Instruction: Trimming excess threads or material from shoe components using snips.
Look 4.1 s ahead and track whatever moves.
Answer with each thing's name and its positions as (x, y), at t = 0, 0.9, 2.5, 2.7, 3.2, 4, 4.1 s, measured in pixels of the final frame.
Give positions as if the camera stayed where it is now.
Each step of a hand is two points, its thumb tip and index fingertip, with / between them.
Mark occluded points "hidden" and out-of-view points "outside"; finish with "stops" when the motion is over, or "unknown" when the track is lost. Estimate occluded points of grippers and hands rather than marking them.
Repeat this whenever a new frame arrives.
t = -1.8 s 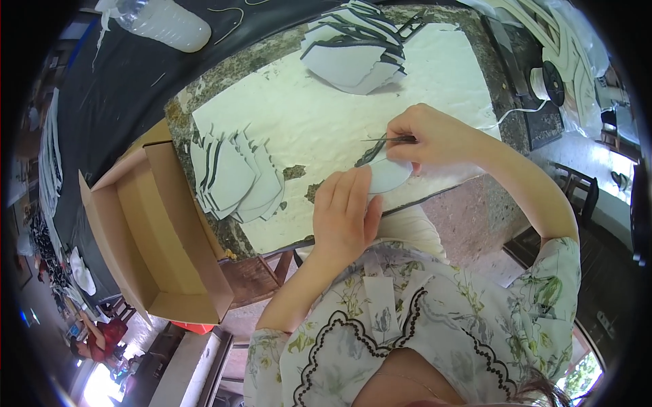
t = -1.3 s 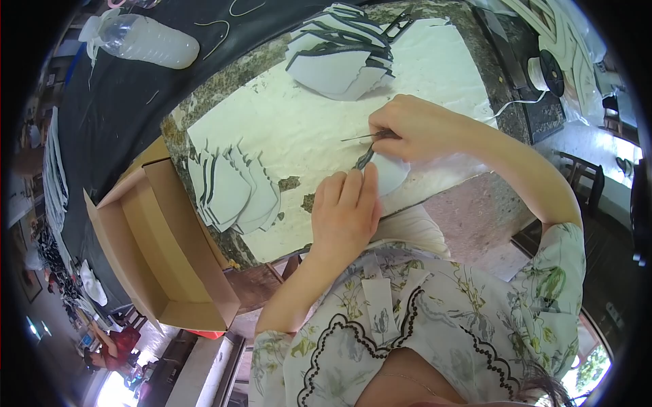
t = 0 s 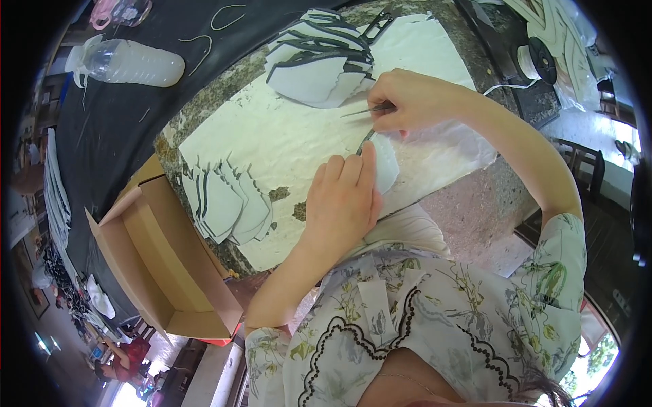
black thread snips: (375, 109) (398, 126) (361, 111) (316, 234) (363, 205) (341, 195) (348, 186)
grey shoe piece with black edge: (383, 168) (384, 162) (199, 223) stops
grey shoe piece with black edge: hidden hidden (379, 174) (379, 174) (379, 174) (371, 163) (369, 160)
thin white tape strip: (491, 90) (457, 102) (486, 74) (508, 110) (521, 133) (503, 140) (489, 144)
left hand: (369, 188)/(370, 146) (370, 187)/(368, 148) (347, 223)/(332, 197) (361, 227)/(353, 204) (328, 211)/(327, 220) (361, 216)/(355, 199) (362, 215)/(355, 198)
right hand: (382, 127)/(395, 123) (391, 132)/(406, 126) (388, 115)/(388, 105) (333, 227)/(318, 219) (358, 216)/(354, 208) (333, 213)/(331, 208) (340, 204)/(338, 199)

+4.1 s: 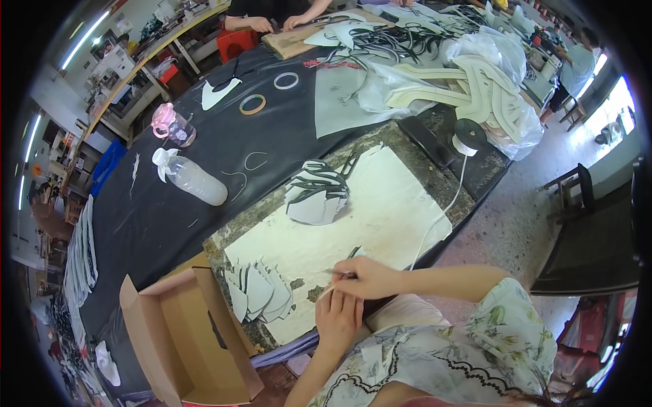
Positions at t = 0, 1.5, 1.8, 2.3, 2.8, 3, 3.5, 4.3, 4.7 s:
black thread snips: (343, 274) (348, 260) (366, 230) (354, 256) (350, 259) (359, 252) stops
grey shoe piece with black edge: (358, 256) (358, 287) (358, 270) (352, 281) (357, 284) (358, 279) (363, 275) stops
thin white tape strip: (438, 220) (442, 228) (437, 222) (409, 282) (446, 219) (446, 216) (411, 270) (412, 272) (407, 269)
left hand: (360, 299)/(352, 286) (360, 300)/(355, 285) (358, 299)/(352, 284) (358, 300)/(352, 285) (361, 297)/(348, 282) (361, 296)/(346, 280) (357, 289)/(346, 269) (361, 286)/(349, 271) (355, 286)/(344, 270)
right hand: (339, 285)/(338, 284) (350, 271)/(352, 269) (360, 245)/(362, 244) (353, 268)/(359, 270) (351, 265)/(357, 267) (357, 265)/(363, 267) (361, 257)/(364, 253) stops

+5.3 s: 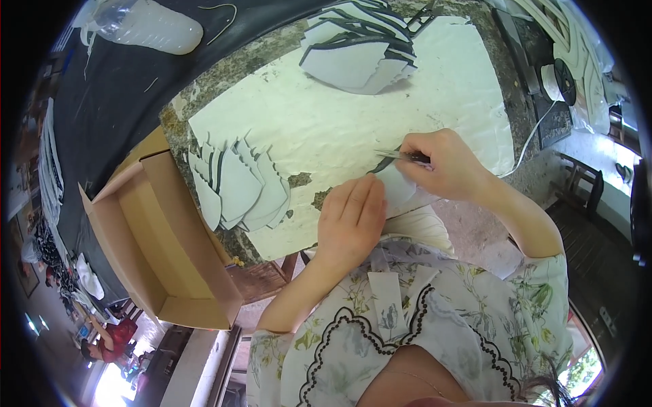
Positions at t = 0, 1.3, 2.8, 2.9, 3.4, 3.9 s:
black thread snips: (405, 156) (413, 127) (439, 155) (451, 151) (433, 126) (398, 143)
grey shoe piece with black edge: (395, 187) (401, 175) (392, 160) (393, 157) (217, 187) (217, 187)
grey shoe piece with black edge: hidden hidden hidden (407, 184) (407, 184) (389, 183)
thin white tape strip: (521, 156) (475, 182) (531, 158) (534, 165) (515, 145) (500, 146)
left hand: (378, 202)/(380, 179) (382, 203)/(398, 152) (389, 183)/(383, 166) (384, 178)/(378, 162) (323, 217)/(311, 197) (373, 215)/(381, 199)
right hand: (401, 162)/(409, 160) (414, 138)/(422, 138) (435, 155)/(441, 153) (436, 152)/(439, 155) (402, 145)/(404, 148) (389, 163)/(397, 166)

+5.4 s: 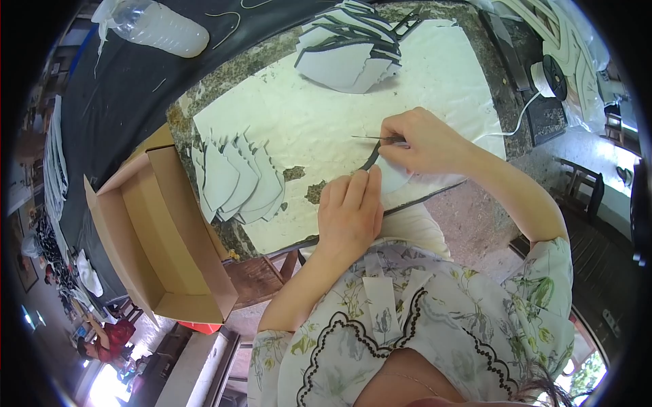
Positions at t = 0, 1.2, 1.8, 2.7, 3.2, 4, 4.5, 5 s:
black thread snips: (383, 138) (391, 112) (407, 126) (415, 176) (361, 182) (373, 150) (376, 188) (405, 126)
grey shoe piece with black edge: (390, 173) (397, 164) (393, 161) (181, 176) (210, 168) stops
grey shoe piece with black edge: hidden hidden hidden (376, 142) (376, 142) (367, 173) (367, 171) (379, 161)
thin white tape strip: (507, 133) (510, 124) (486, 127) (519, 116) (526, 120) (483, 148) (480, 148) (514, 136)
left hand: (373, 201)/(375, 168) (380, 187)/(388, 140) (379, 184)/(384, 144) (201, 201)/(189, 192) (360, 204)/(355, 188) (376, 214)/(375, 186) (336, 202)/(333, 208) (383, 213)/(381, 187)
right hand: (386, 154)/(392, 148) (401, 121)/(407, 114) (406, 131)/(422, 129) (413, 175)/(404, 171) (345, 207)/(345, 201) (372, 165)/(372, 159) (370, 194)/(368, 190) (397, 139)/(401, 141)

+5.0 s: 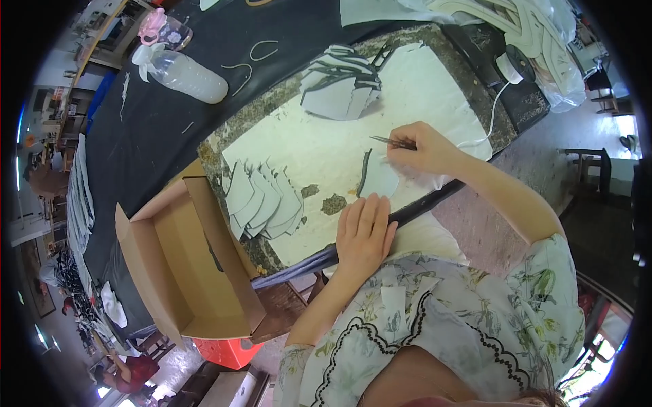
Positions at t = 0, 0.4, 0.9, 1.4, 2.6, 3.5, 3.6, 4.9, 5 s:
black thread snips: (395, 142) (370, 171) (371, 176) (369, 165) (375, 143) (418, 105) (417, 145) (385, 148) (383, 147)
grey shoe piece with black edge: (379, 176) (375, 196) (381, 202) (383, 189) (386, 180) (382, 177) (383, 178) (258, 197) (258, 197)
thin white tape strip: (490, 127) (458, 145) (457, 144) (475, 122) (436, 146) (459, 122) stops
left hand: (391, 223)/(384, 199) (387, 226)/(382, 204) (384, 221)/(369, 198) (377, 212)/(367, 188) (380, 197)/(372, 169) (379, 198)/(374, 172) (377, 199)/(371, 172) (274, 181)/(260, 163) (280, 164)/(264, 147)
right hand: (391, 155)/(395, 157) (373, 186)/(379, 189) (376, 183)/(383, 185) (378, 173)/(384, 167) (383, 152)/(389, 149) (404, 118)/(416, 103) (411, 147)/(425, 138) (387, 153)/(390, 141) (385, 153)/(388, 142)

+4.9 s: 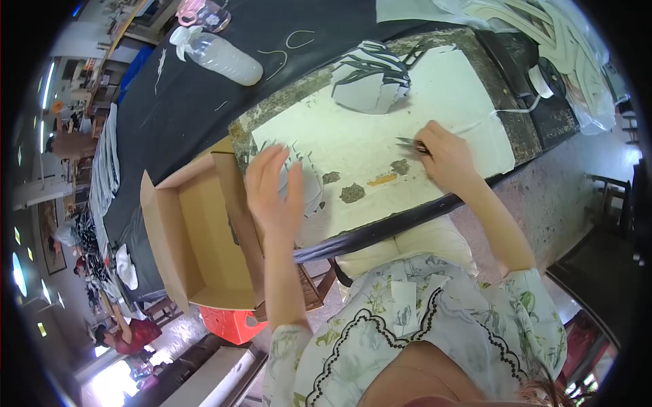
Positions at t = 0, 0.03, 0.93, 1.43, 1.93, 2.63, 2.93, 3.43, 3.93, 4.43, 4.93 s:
black thread snips: (414, 146) (411, 144) (415, 118) (378, 151) (394, 172) (392, 172) (392, 172) (400, 163) (397, 157) (406, 143) (409, 133)
small bunch of grey shoe pieces: hidden hidden (392, 175) (401, 188) (398, 194) (400, 199) (405, 202) (411, 192) (414, 189) (418, 184) (419, 176)
thin white tape strip: (479, 122) (479, 122) (491, 105) (475, 122) (447, 140) (450, 136) (455, 136) (474, 120) (489, 119) (500, 113) (510, 108)
left hand: (301, 164)/(290, 146) (309, 149)/(295, 131) (381, 187)/(371, 180) (399, 218)/(397, 194) (407, 221)/(402, 198) (401, 218)/(389, 195) (400, 219)/(388, 196) (393, 214)/(388, 185) (395, 213)/(394, 181) (402, 205)/(400, 171) (405, 194)/(402, 156)
right hand: (414, 150)/(419, 140) (413, 151)/(417, 140) (409, 128)/(413, 126) (379, 169)/(379, 172) (393, 182)/(405, 187) (396, 183)/(404, 185) (397, 182)/(403, 185) (406, 168)/(413, 166) (406, 166)/(412, 165) (413, 153)/(424, 155) (415, 145)/(424, 144)

